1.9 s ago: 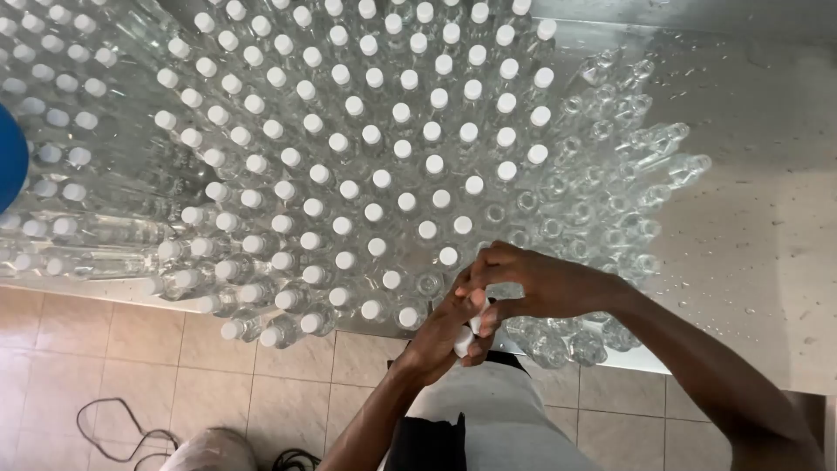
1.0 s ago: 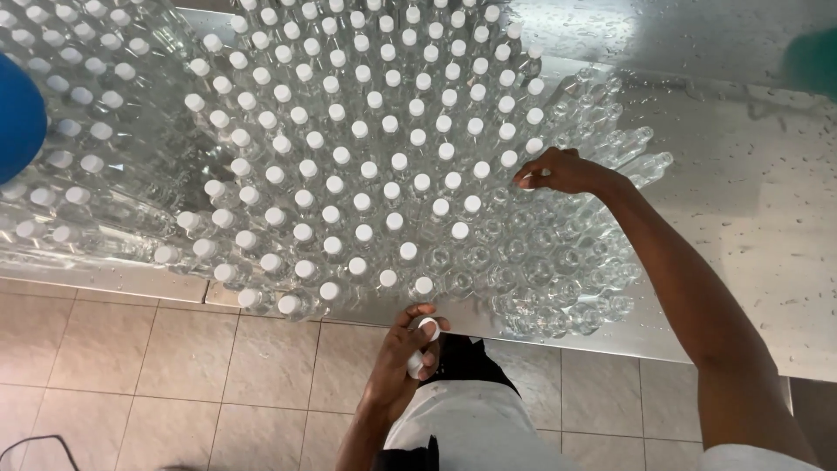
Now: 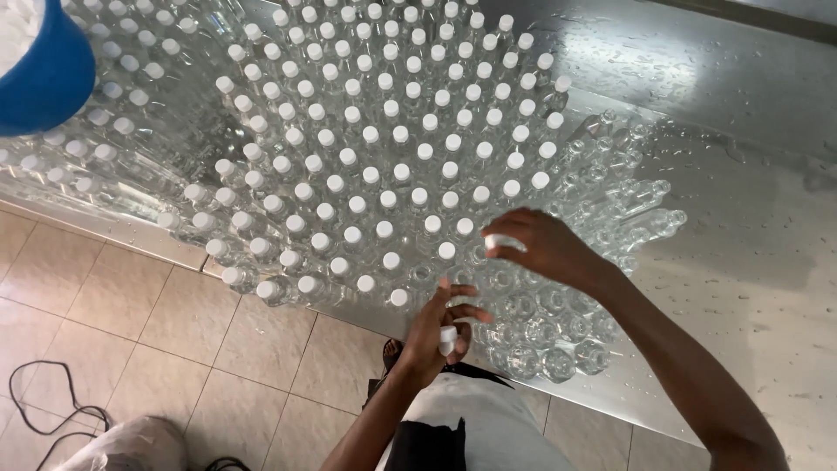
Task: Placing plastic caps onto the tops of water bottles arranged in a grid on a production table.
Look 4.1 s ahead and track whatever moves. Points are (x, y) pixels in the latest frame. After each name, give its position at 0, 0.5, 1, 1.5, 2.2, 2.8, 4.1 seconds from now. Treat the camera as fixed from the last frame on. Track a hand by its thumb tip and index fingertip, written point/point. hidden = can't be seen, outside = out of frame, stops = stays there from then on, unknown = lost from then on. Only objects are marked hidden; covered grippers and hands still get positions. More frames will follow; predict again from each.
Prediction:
white plastic bottle cap: (493, 242) (491, 216) (494, 221) stops
white plastic bottle cap: hidden hidden (437, 321) (461, 307) (512, 250) stops
white plastic bottle cap: (446, 345) (422, 360) (428, 350) (450, 341) (436, 351) (433, 329) (426, 272)
left hand: (442, 278)/(474, 293) (422, 351)/(420, 321) (441, 322)/(435, 315) (441, 291)/(468, 291) (439, 347)/(451, 312) (448, 329)/(438, 298) (443, 341)/(461, 335)
right hand: (489, 257)/(486, 237) (493, 219)/(483, 217) (488, 219)/(487, 221) (478, 291)/(471, 266) (511, 257)/(506, 242) (508, 249)/(502, 241) (417, 286)/(419, 262)

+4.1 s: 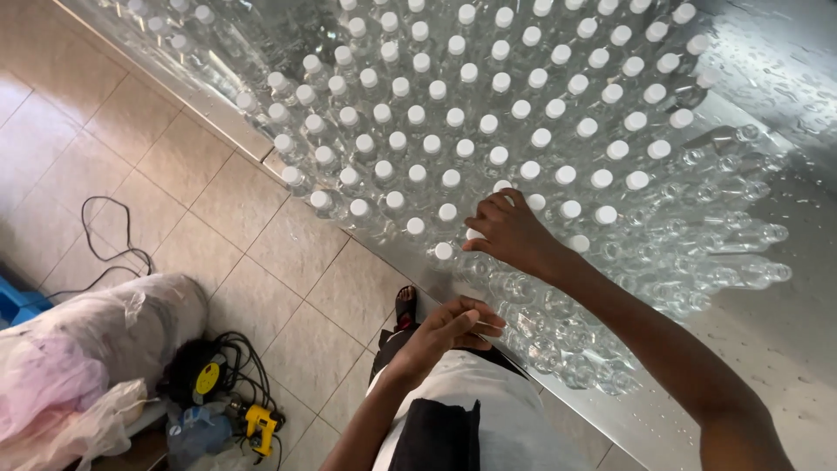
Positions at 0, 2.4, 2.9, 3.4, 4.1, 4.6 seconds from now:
white plastic bottle cap: hidden hidden hidden hidden (415, 226) (575, 296)
white plastic bottle cap: hidden hidden hidden hidden (384, 208) (402, 205)
handful of white caps: hidden hidden outside outside (351, 210) (389, 235)
left hand: (474, 311)/(493, 311) outside outside outside (376, 200)/(392, 223) (394, 206)/(415, 215)

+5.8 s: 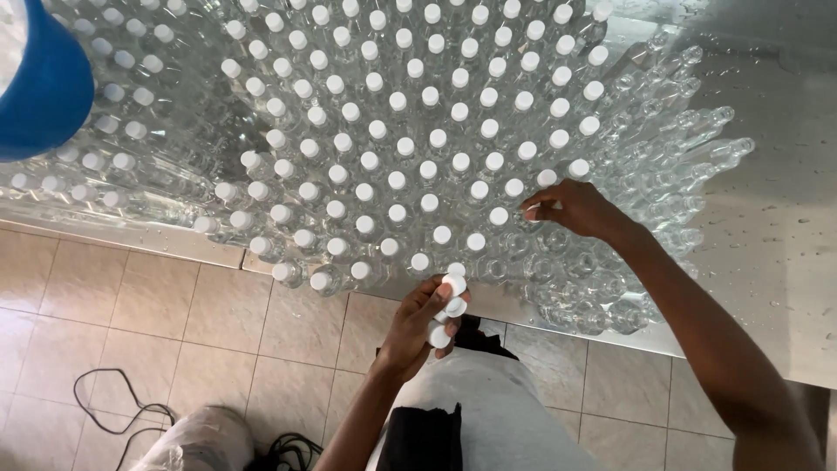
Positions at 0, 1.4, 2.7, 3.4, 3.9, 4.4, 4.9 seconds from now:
white plastic bottle cap: (452, 284) (561, 236) hidden hidden (562, 236) stops
white plastic bottle cap: hidden (464, 316) (522, 244) stops
white plastic bottle cap: hidden hidden hidden hidden (470, 332) (502, 270) (498, 269)
handful of white caps: (446, 318) (447, 336) (453, 336) (446, 341) (454, 355) (448, 335) (432, 340)
left hand: (445, 287)/(464, 286) (460, 304)/(470, 301) (456, 306)/(467, 303) (453, 310)/(472, 306) (471, 332)/(481, 288) (457, 306)/(475, 294) (431, 307)/(446, 304)
right hand: (528, 214)/(523, 206) (560, 233)/(549, 230) (521, 248)/(519, 229) (521, 242)/(520, 234) (485, 334)/(475, 313) (498, 282)/(496, 259) (495, 269)/(491, 262)

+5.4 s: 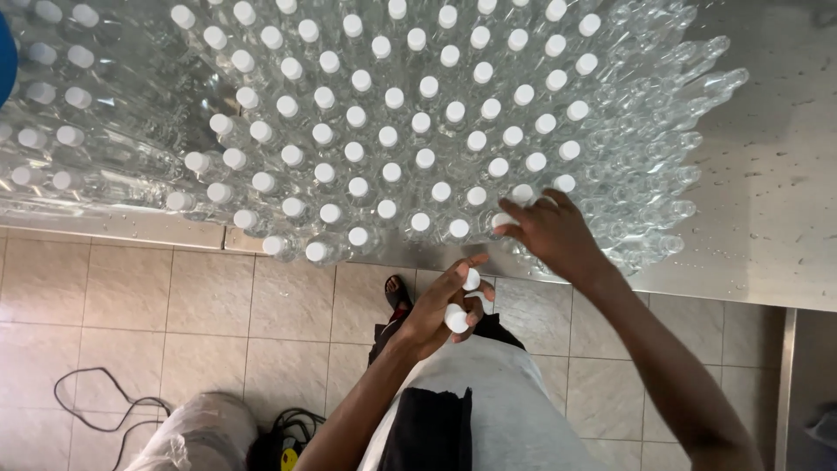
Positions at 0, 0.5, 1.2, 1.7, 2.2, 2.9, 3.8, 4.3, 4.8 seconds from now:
white plastic bottle cap: (471, 279) (522, 257) (544, 216) stops
white plastic bottle cap: hidden hidden hidden (515, 278) (577, 244) (573, 238) stops
white plastic bottle cap: hidden hidden hidden hidden (515, 281) (534, 275) (564, 279) (592, 224) (583, 205)
white plastic bottle cap: hidden hidden hidden hidden (510, 263) (524, 259) (549, 262) (545, 259) (526, 255)
handful of white caps: (458, 314) (479, 323) (485, 286) (501, 280) hidden hidden hidden hidden hidden
left hand: (465, 264)/(487, 258) (491, 262)/(511, 260) (490, 282)/(496, 271) (514, 265)/(523, 260) (513, 253)/(522, 252) (530, 280)/(543, 238) (540, 241)/(563, 239) (544, 261)/(560, 238) (528, 262)/(544, 232)
right hand: (497, 228)/(497, 208) (519, 270)/(515, 243) (540, 217)/(538, 212) (543, 241)/(541, 213) (568, 258)/(568, 235) (570, 246)/(568, 236) (560, 291)/(554, 281) (592, 227)/(582, 215) (579, 204)/(572, 199)

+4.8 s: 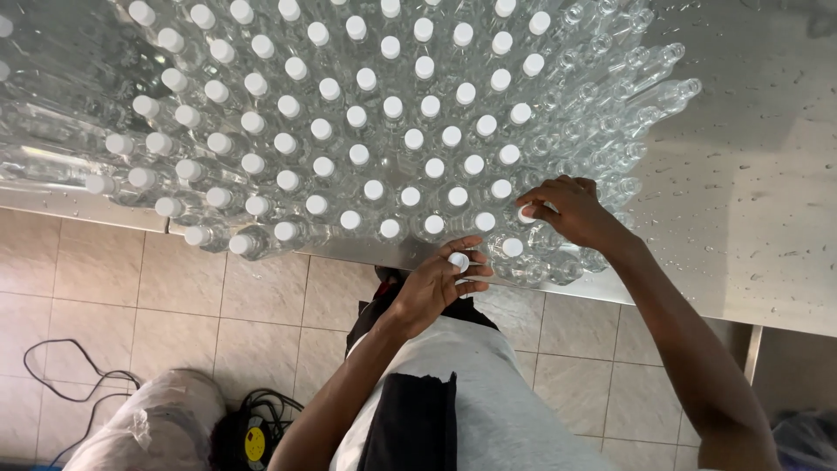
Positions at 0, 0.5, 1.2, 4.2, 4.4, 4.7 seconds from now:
white plastic bottle cap: (458, 262) (461, 259) (536, 181) hidden hidden hidden
left hand: (457, 269)/(479, 239) (466, 255)/(477, 253) (434, 237)/(456, 232) outside outside outside
right hand: (524, 212)/(520, 205) (503, 232)/(504, 211) (534, 189)/(533, 168) unknown

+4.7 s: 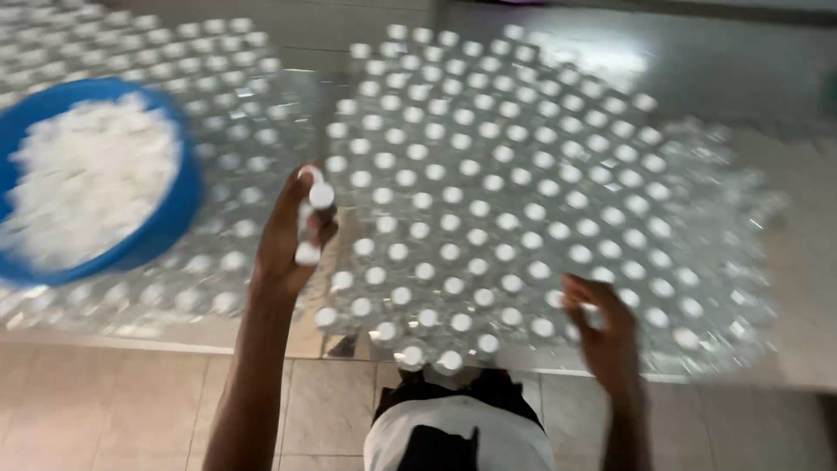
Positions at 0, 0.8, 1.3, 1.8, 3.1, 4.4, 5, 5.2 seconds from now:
white plastic bottle cap: hidden (690, 274) (685, 255) (675, 253) (695, 249) stops
white plastic bottle cap: hidden (624, 270) (615, 294) (612, 288) (672, 216) hidden (664, 219) (664, 219)
white plastic bottle cap: hidden hidden hidden hidden (659, 296) (701, 216) (673, 185) (669, 188)
handful of white caps: (314, 216) (626, 304) (622, 333) (612, 326) (665, 331) (687, 310) (642, 308) (662, 300)
left hand: (308, 179)/(315, 177) (631, 268)/(626, 262) (612, 289)/(615, 288) (605, 278)/(619, 281) (664, 293)/(657, 288) (693, 271)/(691, 271) (631, 279)/(633, 281) (656, 269)/(654, 274)
right hand: (565, 304)/(566, 278) (683, 285)/(680, 260) (684, 256)/(677, 246) (674, 250)/(666, 244) (672, 221)/(659, 214) (706, 222)/(682, 202) (677, 184)/(661, 186) (673, 184)/(658, 188)

